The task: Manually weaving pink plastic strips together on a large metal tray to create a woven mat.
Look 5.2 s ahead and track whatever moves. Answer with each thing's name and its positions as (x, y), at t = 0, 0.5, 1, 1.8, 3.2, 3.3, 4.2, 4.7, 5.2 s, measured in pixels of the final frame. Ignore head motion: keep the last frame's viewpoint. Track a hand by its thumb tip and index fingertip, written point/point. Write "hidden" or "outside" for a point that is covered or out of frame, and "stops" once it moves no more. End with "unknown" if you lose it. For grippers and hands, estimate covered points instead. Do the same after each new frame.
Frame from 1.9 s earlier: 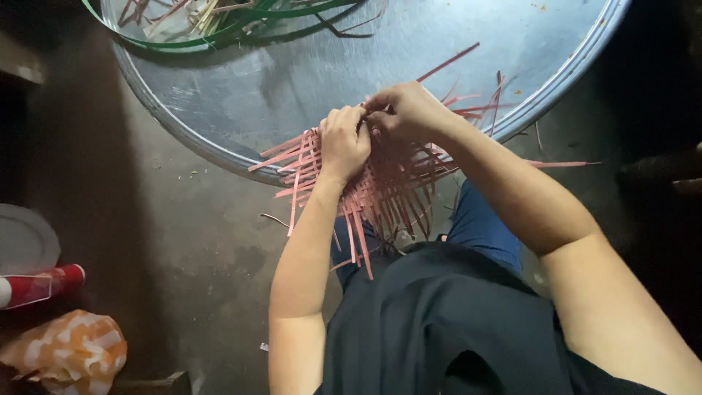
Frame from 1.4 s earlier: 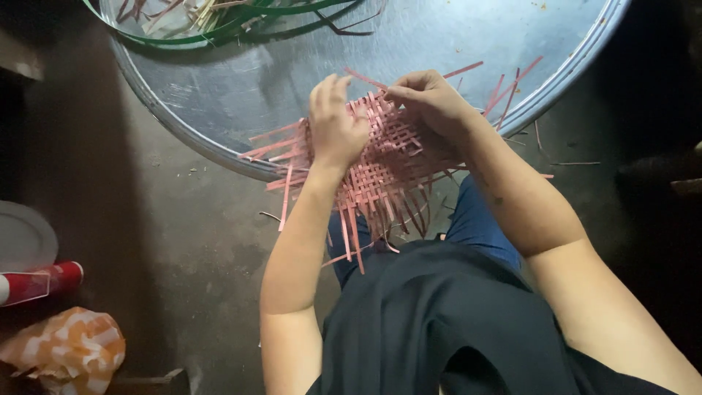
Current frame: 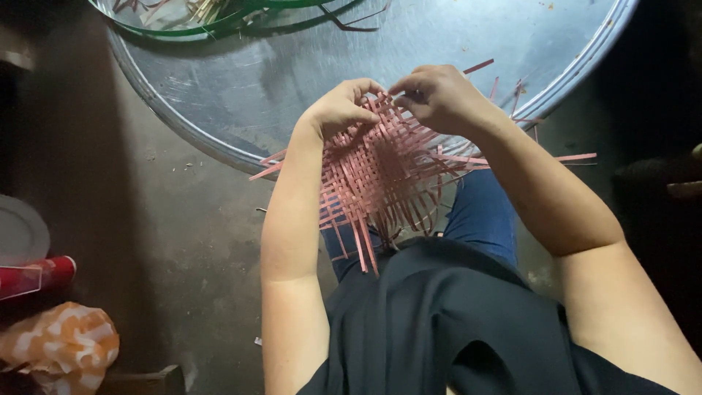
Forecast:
left hand: (379, 120)/(386, 101) (379, 129)/(387, 99) (382, 127)/(385, 100) (381, 124)/(384, 98) (379, 127)/(381, 103) (380, 126)/(382, 102) (386, 114)/(384, 104) (381, 110)/(378, 101) (373, 122)/(357, 131)
right hand: (397, 101)/(391, 94) (395, 110)/(400, 112) (389, 115)/(397, 118) (397, 114)/(390, 116) (395, 113)/(392, 116) (395, 114)/(392, 116) (405, 116)/(413, 120) (397, 125)/(396, 116) (392, 96)/(394, 102)

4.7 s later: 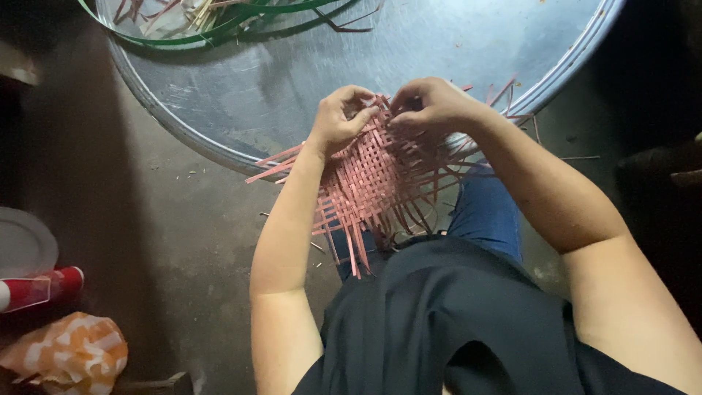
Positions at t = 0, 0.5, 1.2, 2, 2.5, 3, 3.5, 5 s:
left hand: (377, 109)/(373, 101) (369, 122)/(354, 132) (357, 125)/(347, 133) (359, 125)/(350, 134) (338, 121)/(333, 123) (369, 130)/(365, 127) (365, 131)/(365, 126) (361, 138)/(380, 112)
right hand: (393, 123)/(392, 115) (386, 96)/(389, 102) (369, 95)/(378, 95) (375, 94)/(378, 91) (379, 94)/(377, 96) (381, 88)/(372, 90) (388, 95)/(366, 92) (380, 102)/(382, 95)

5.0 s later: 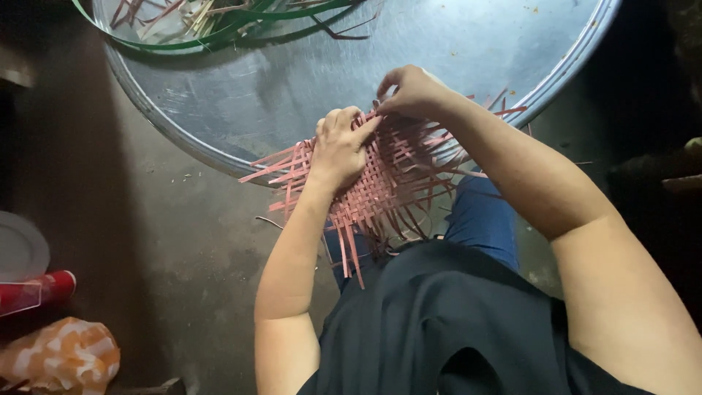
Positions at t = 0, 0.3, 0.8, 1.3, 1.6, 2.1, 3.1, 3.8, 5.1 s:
left hand: (358, 145)/(377, 119) (361, 143)/(377, 120) (367, 135)/(372, 120) (370, 133)/(356, 137) (358, 133)/(345, 144) (356, 145)/(349, 151) (345, 147)/(341, 138) (357, 140)/(347, 141) (353, 139)/(350, 139)
right hand: (377, 109)/(380, 102) (376, 109)/(373, 108) (368, 111)/(378, 111) (388, 114)/(380, 114) (389, 147)/(379, 113) (390, 152)/(382, 117) (387, 147)/(379, 115) (394, 140)/(377, 124) (374, 130)/(369, 123)

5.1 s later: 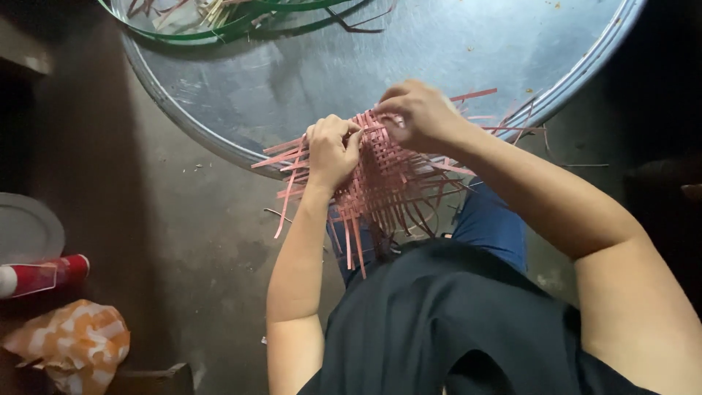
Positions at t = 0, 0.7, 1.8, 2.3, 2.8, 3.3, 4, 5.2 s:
left hand: (362, 133)/(359, 133) (328, 123)/(322, 113) (361, 151)/(364, 137) (358, 146)/(364, 134) (356, 150)/(364, 140) (354, 143)/(361, 135) (352, 143)/(356, 137) (353, 127)/(348, 139)
right hand: (384, 124)/(378, 117) (361, 135)/(363, 131) (357, 146)/(355, 149) (383, 131)/(383, 133) (373, 138)/(372, 139) (377, 128)/(378, 129) (369, 136)/(367, 129) (342, 151)/(339, 150)

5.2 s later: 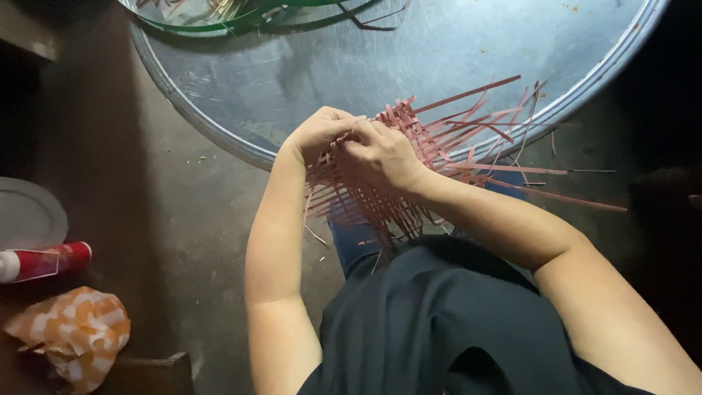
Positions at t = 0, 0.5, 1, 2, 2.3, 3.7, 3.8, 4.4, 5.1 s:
pink woven plastic strip mat: (385, 165) (381, 168) (385, 171) (392, 179) stops
left hand: (366, 126)/(361, 137) (368, 132)/(367, 141) (367, 123)/(371, 134) (358, 162)/(362, 155) (358, 159)/(363, 153) (355, 161)/(362, 156) (354, 161)/(361, 155) (353, 153)/(358, 159) (351, 152)/(363, 157)
right hand: (354, 149)/(351, 148) (352, 154)/(352, 152) (377, 145)/(366, 147) (379, 145)/(371, 144) (366, 145)/(369, 149) (366, 144)/(365, 148) (365, 145)/(363, 149) (363, 140)/(369, 130) (380, 151)/(369, 150)

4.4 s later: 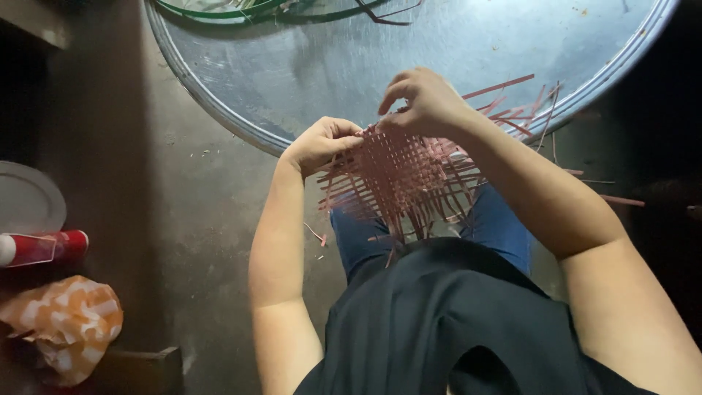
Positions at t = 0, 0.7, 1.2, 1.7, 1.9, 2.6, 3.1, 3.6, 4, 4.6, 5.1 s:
pink woven plastic strip mat: (399, 167) (397, 168) (399, 164) (392, 163) (380, 139) (397, 123) (395, 109) (398, 101) (403, 102) (408, 112) (413, 115)
left hand: (365, 140)/(369, 146) (363, 138)/(374, 143) (370, 145)/(373, 145) (368, 135)/(366, 143) (346, 118)/(347, 120) (364, 135)/(349, 126) (381, 76)/(380, 51) (382, 76)/(385, 46) (387, 72)/(387, 51) (367, 54)/(349, 48) (395, 67)/(394, 62)
right hand: (375, 127)/(381, 118) (390, 140)/(379, 139) (391, 130)/(394, 122) (384, 122)/(386, 122) (403, 60)/(408, 49) (426, 109)/(400, 66) (392, 99)/(404, 47) (391, 99)/(409, 45) (393, 99)/(406, 51) (404, 111)/(397, 60) (409, 112)/(402, 62)

